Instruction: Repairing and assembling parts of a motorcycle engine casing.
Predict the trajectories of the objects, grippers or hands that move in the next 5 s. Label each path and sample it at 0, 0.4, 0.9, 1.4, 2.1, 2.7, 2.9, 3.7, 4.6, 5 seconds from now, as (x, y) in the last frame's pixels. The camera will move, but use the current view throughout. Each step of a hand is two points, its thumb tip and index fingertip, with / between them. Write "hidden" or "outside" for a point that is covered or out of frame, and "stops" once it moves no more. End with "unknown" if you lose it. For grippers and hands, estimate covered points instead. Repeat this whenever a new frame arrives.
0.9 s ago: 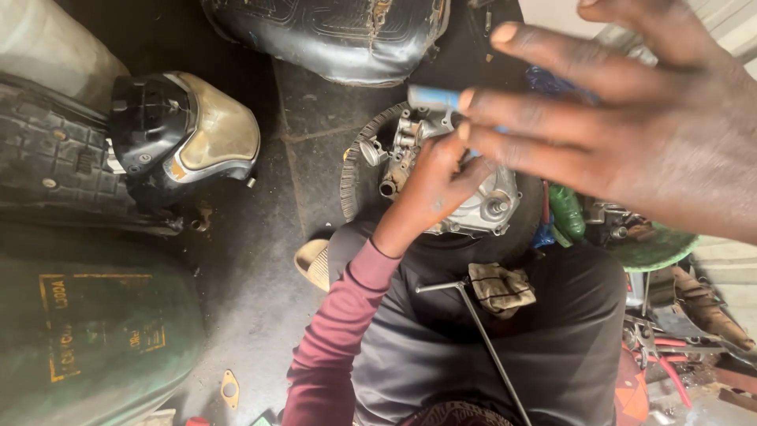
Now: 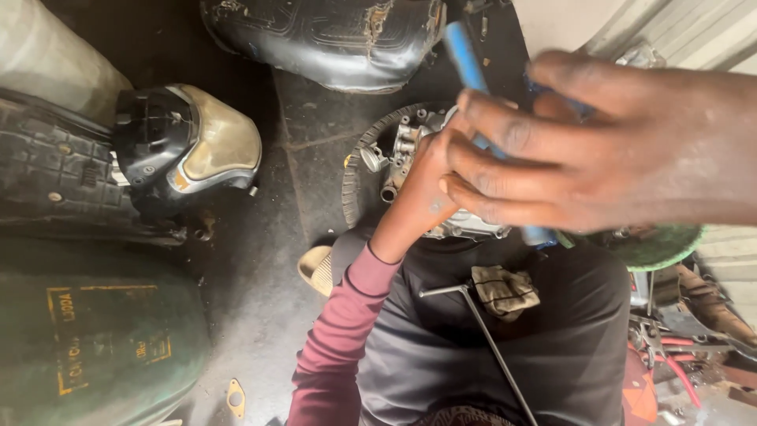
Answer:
blue T-handle socket wrench: (483, 142) (481, 184) (371, 215) (352, 286) (353, 289) stops
left hand: (496, 168)/(503, 112) (503, 168)/(505, 110) (413, 193)/(419, 175) (370, 287)/(383, 292) (369, 291)/(383, 298) (370, 287)/(385, 296) (370, 288)/(384, 296) (375, 297)/(386, 304) (369, 304)/(382, 310) (369, 293)/(381, 300)
right hand: (532, 167)/(451, 161) (518, 110)/(515, 95) (561, 223)/(551, 198) (469, 221)/(448, 211) (430, 195)/(424, 191) (409, 147)/(412, 138) (408, 112)/(412, 113) (419, 75)/(430, 92) (482, 99)/(495, 119) (499, 126)/(504, 146)

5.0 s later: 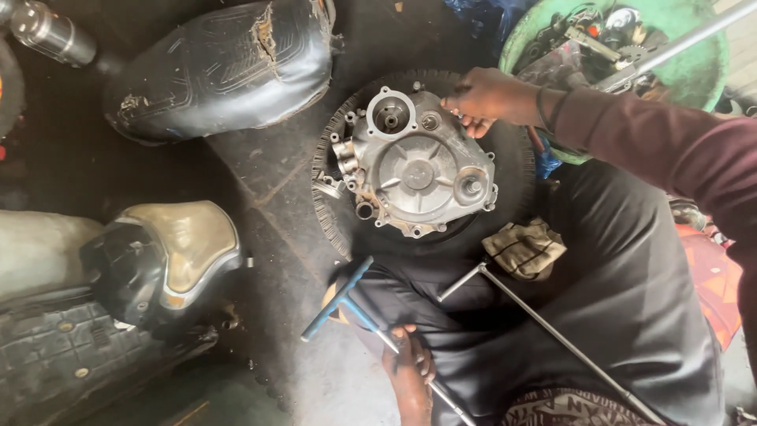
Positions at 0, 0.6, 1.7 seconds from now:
blue T-handle socket wrench: (382, 336) (383, 333) (580, 175)
left hand: (398, 330)/(413, 329) (403, 330)/(414, 327) (617, 212)/(586, 184)
right hand: (445, 100)/(462, 116) (489, 195)/(496, 217) (655, 319)/(629, 312)

